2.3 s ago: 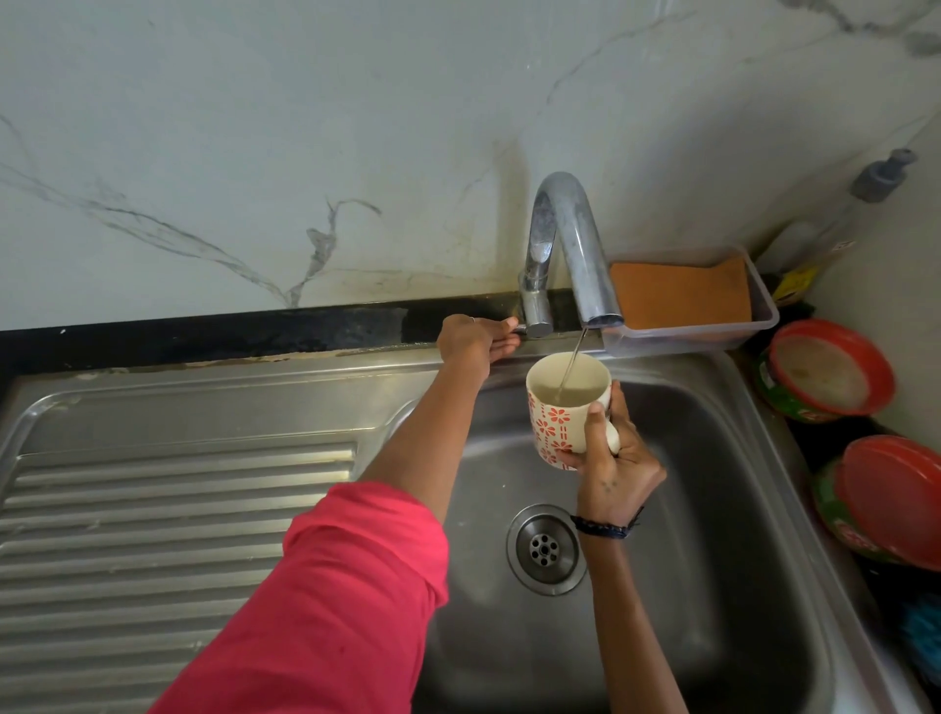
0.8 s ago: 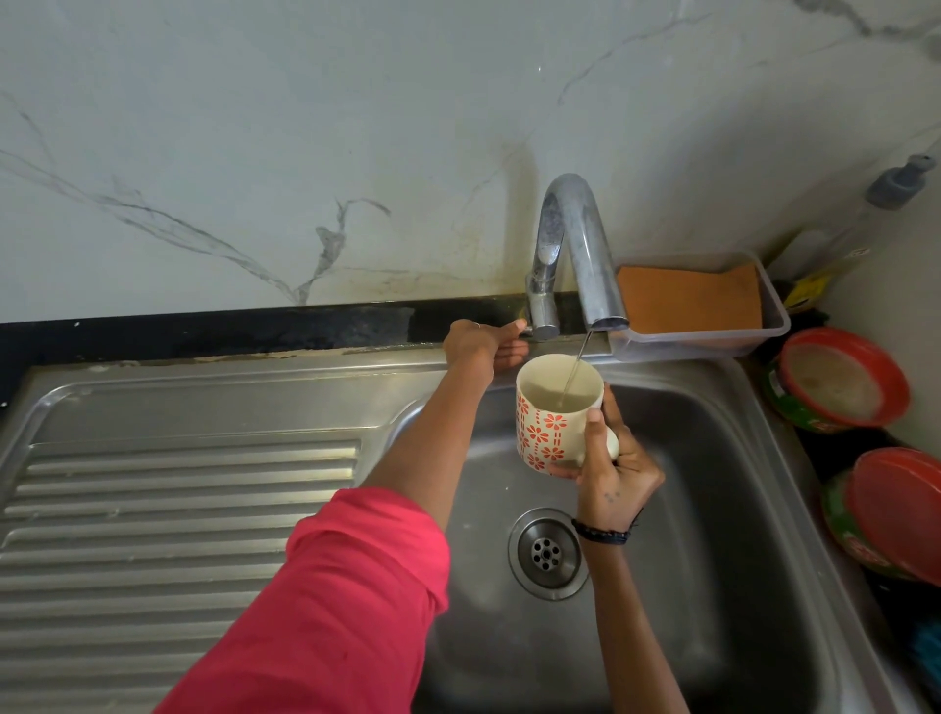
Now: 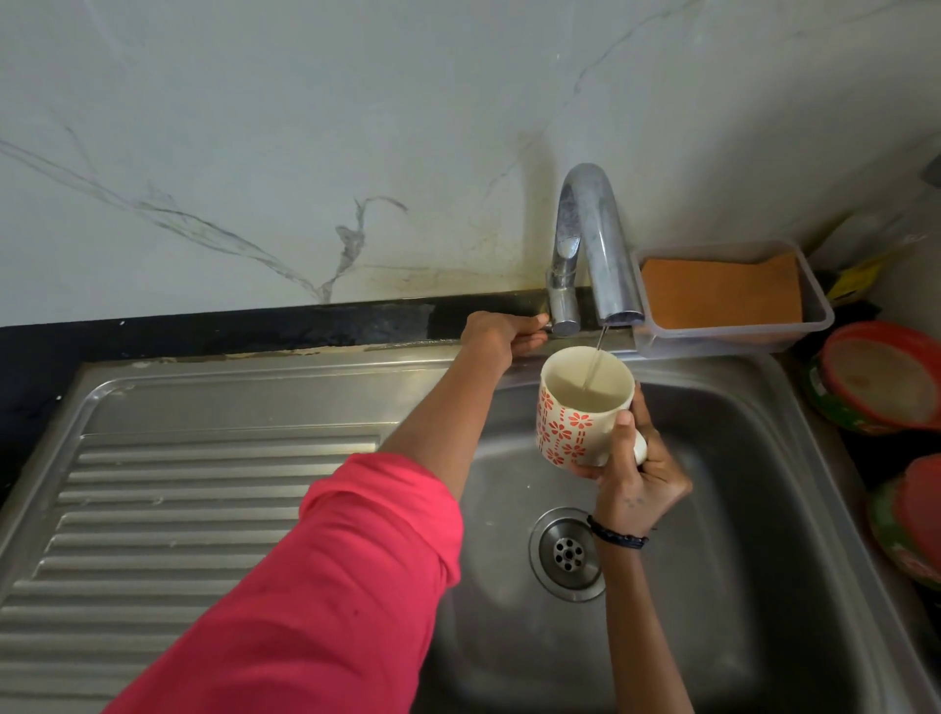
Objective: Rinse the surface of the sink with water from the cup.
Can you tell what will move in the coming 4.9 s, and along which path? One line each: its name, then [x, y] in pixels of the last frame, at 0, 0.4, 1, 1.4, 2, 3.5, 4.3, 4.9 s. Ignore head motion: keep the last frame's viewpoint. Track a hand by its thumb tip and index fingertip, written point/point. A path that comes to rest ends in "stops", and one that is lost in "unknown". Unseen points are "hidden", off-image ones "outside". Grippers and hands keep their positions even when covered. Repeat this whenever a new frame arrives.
white mug with red flowers: [584, 408] [574, 404] [570, 411] [575, 414] [578, 422] [101, 695] [100, 591] [125, 576]
chrome tap lever: [545, 325] [546, 328] [547, 329] [543, 327] [563, 300] [563, 309] stops
left hand: [549, 325]/[540, 332] [550, 324]/[544, 334] [547, 321]/[536, 338] [543, 321]/[542, 336] [570, 301]/[567, 310] [197, 667]/[182, 591] [141, 557]/[192, 509] [207, 505]/[219, 477]
right hand: [627, 405]/[629, 386] [621, 401]/[622, 380] [605, 404]/[619, 391] [616, 412]/[625, 398] [620, 417]/[630, 397] [35, 642]/[101, 609] [72, 556]/[122, 536] [103, 552]/[148, 517]

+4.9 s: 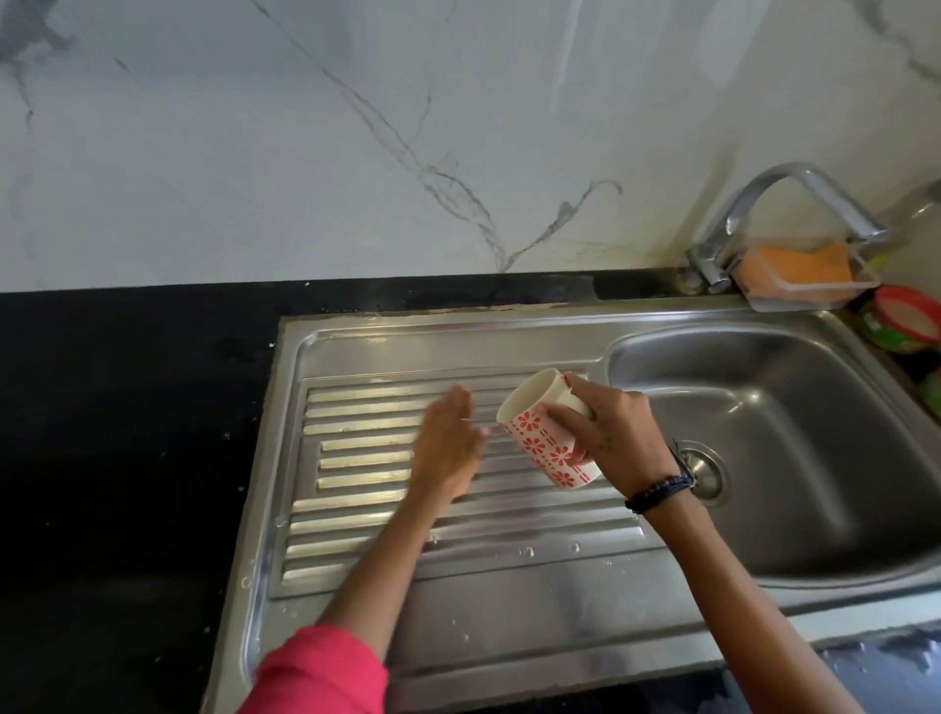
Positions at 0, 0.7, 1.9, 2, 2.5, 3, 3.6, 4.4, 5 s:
white mug with red flowers: [550, 427] [642, 464] [681, 501] [674, 488] [424, 463] [551, 453] [748, 449] [818, 470] [851, 439]
left hand: [483, 419]/[467, 405] [385, 504]/[347, 476] [598, 528]/[556, 473] [570, 521]/[535, 467] [347, 513]/[338, 468] [418, 473]/[390, 434] [664, 460]/[629, 420] [706, 515]/[661, 479] [595, 460]/[555, 436]
right hand: [546, 404]/[549, 386] [639, 433]/[628, 419] [663, 445]/[670, 451] [659, 426]/[680, 448] [469, 448]/[471, 462] [589, 460]/[599, 471] [783, 432]/[767, 468] [850, 452]/[831, 473] [881, 419]/[858, 430]

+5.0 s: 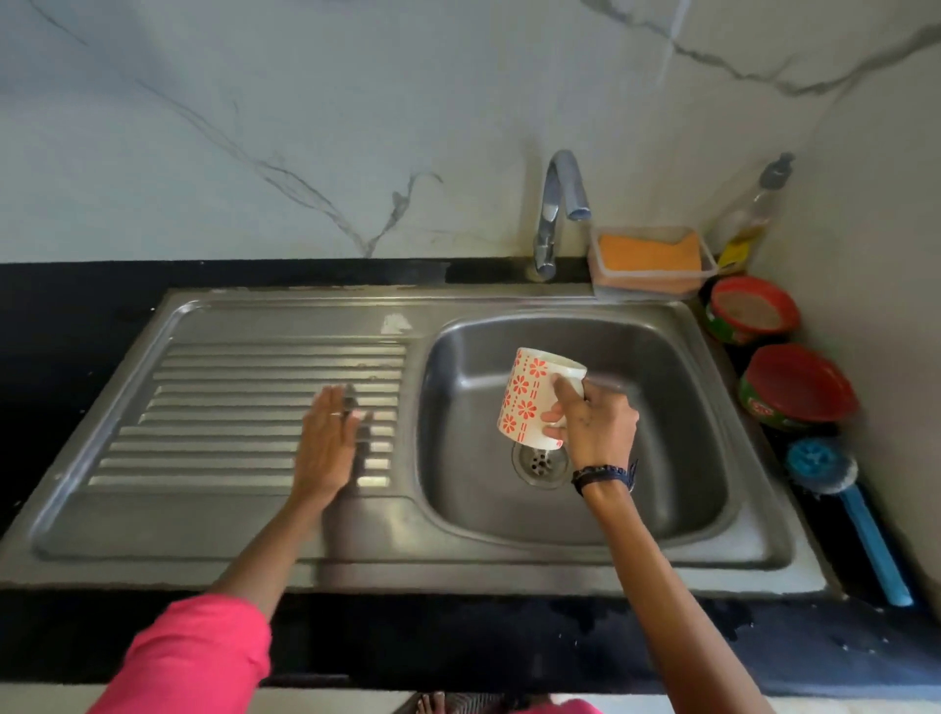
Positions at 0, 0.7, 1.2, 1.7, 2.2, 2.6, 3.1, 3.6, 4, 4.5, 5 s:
white mug with red flowers: [538, 397] [521, 369] [536, 384] [561, 399] [548, 395] [573, 364] [565, 339] [560, 338] [562, 339] [552, 331] [555, 327]
chrome tap lever: [547, 253] [547, 253] [547, 253] [547, 253] [547, 253] [547, 253] [534, 265] [524, 271] [525, 270] stops
left hand: [354, 410]/[340, 391] [463, 401]/[453, 373] [437, 376]/[431, 360] [398, 375]/[372, 356] [485, 411]/[504, 390] [523, 281]/[518, 272] [531, 260]/[533, 259] [531, 271]/[534, 272] [531, 270]/[532, 270] [527, 271]/[528, 274] [527, 268]/[525, 276]
right hand: [560, 379]/[553, 391] [539, 358]/[534, 359] [547, 373]/[546, 377] [573, 386]/[569, 387] [562, 378]/[558, 379] [585, 351]/[583, 355] [575, 332]/[571, 326] [575, 330]/[566, 346] [576, 328]/[567, 349] [565, 334]/[565, 325] [569, 332]/[566, 340]

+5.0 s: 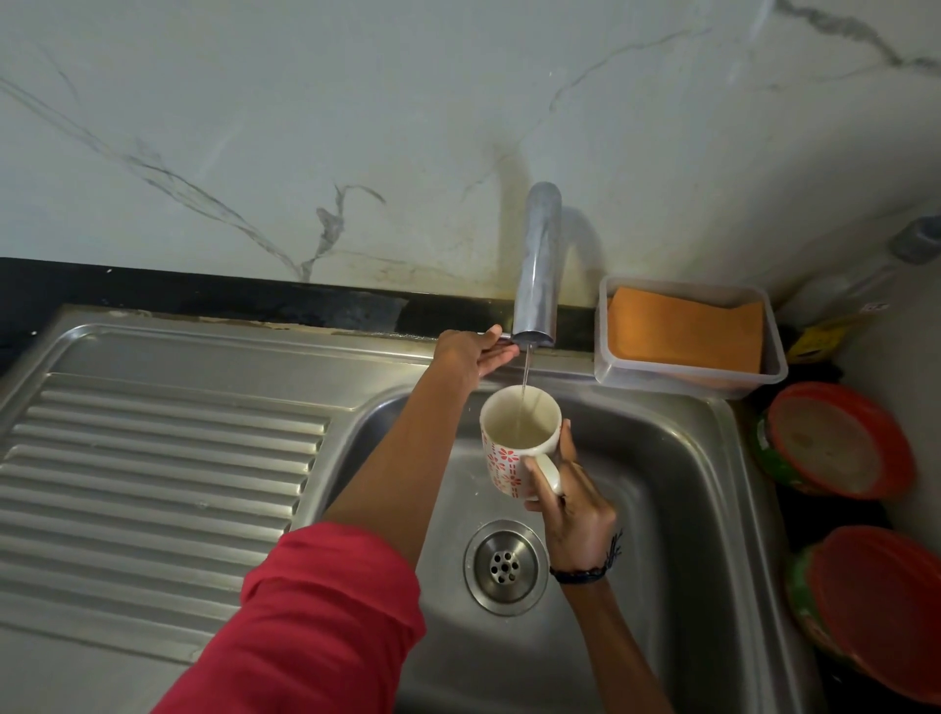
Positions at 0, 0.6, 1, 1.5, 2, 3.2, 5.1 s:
white mug with red flowers: [519, 440] [521, 446] [517, 447] [516, 448] [525, 432] [524, 440] [537, 491]
chrome tap lever: [503, 337] [501, 337] [502, 335] [501, 335] [501, 336] [504, 336] [519, 313]
left hand: [492, 344]/[493, 347] [492, 340]/[500, 344] [497, 338]/[502, 342] [498, 340]/[503, 344] [492, 336]/[505, 346] [500, 337]/[509, 348] [505, 327]/[510, 322]
right hand: [533, 461]/[536, 456] [538, 460]/[540, 446] [534, 461]/[537, 449] [532, 463]/[536, 458] [547, 455]/[541, 457] [545, 463]/[546, 454] [551, 504]/[572, 470]

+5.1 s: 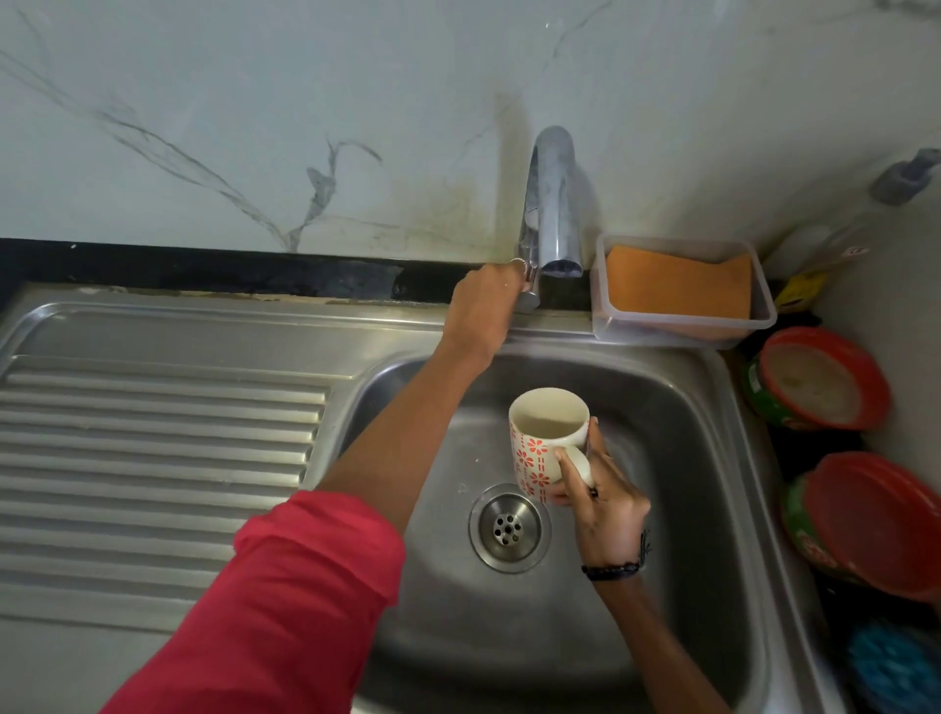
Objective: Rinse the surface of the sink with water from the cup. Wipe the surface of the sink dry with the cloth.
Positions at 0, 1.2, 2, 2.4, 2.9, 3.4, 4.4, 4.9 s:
white mug with red flowers: [548, 443] [522, 572] [518, 673] [581, 607] [503, 488] [448, 274] [433, 258] [429, 268]
left hand: [508, 285]/[512, 281] [390, 619]/[401, 589] [390, 708]/[392, 643] [438, 684]/[447, 615] [423, 553]/[377, 452] [403, 374]/[351, 274] [425, 349]/[370, 261] [452, 386]/[459, 339]
right hand: [564, 452]/[580, 421] [537, 556]/[538, 552] [518, 693]/[492, 644] [572, 628]/[559, 594] [516, 482]/[540, 478] [463, 288]/[468, 312] [455, 266]/[472, 277] [531, 357]/[519, 330]

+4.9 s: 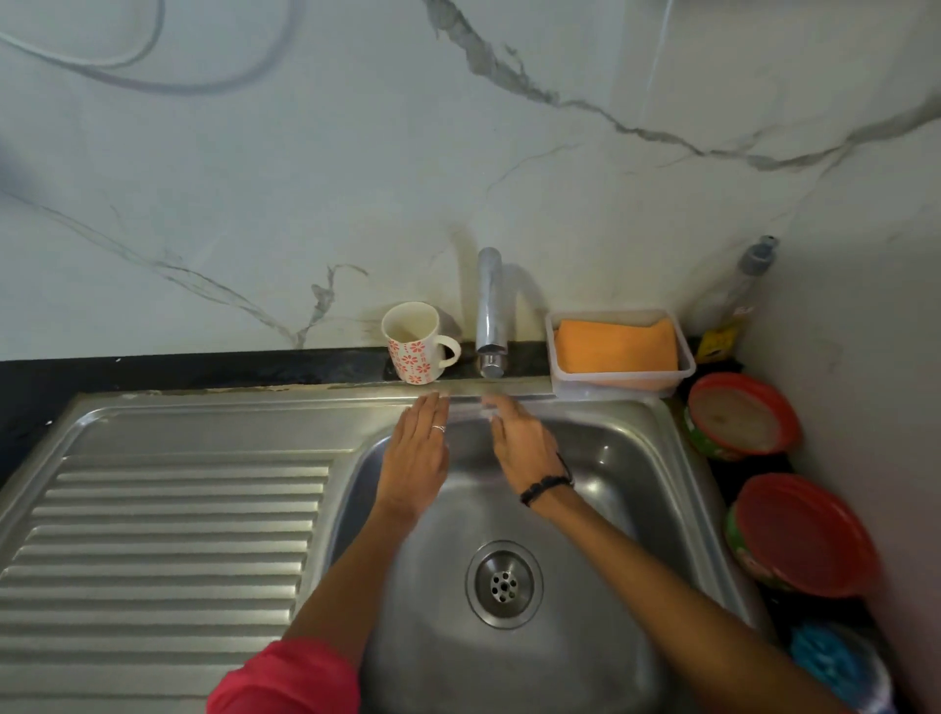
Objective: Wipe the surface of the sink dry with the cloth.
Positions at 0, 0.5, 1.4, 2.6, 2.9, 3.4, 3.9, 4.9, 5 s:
orange cloth: [616, 346] [598, 345] [567, 441] [99, 408] [102, 413] [117, 401] [155, 397] [321, 408] [342, 408]
left hand: [437, 447]/[441, 407] [555, 368]/[567, 330] [507, 447]/[497, 395] [59, 477]/[41, 448] [46, 485]/[27, 453] [95, 471]/[39, 447] [108, 476]/[57, 447] [249, 475]/[216, 434] [268, 471]/[232, 430]
right hand: [498, 417]/[488, 395] [593, 353]/[594, 342] [578, 393]/[571, 364] [57, 391]/[57, 388] [81, 437]/[62, 414] [92, 429]/[64, 403] [138, 426]/[100, 405] [317, 426]/[267, 399] [335, 426]/[286, 398]

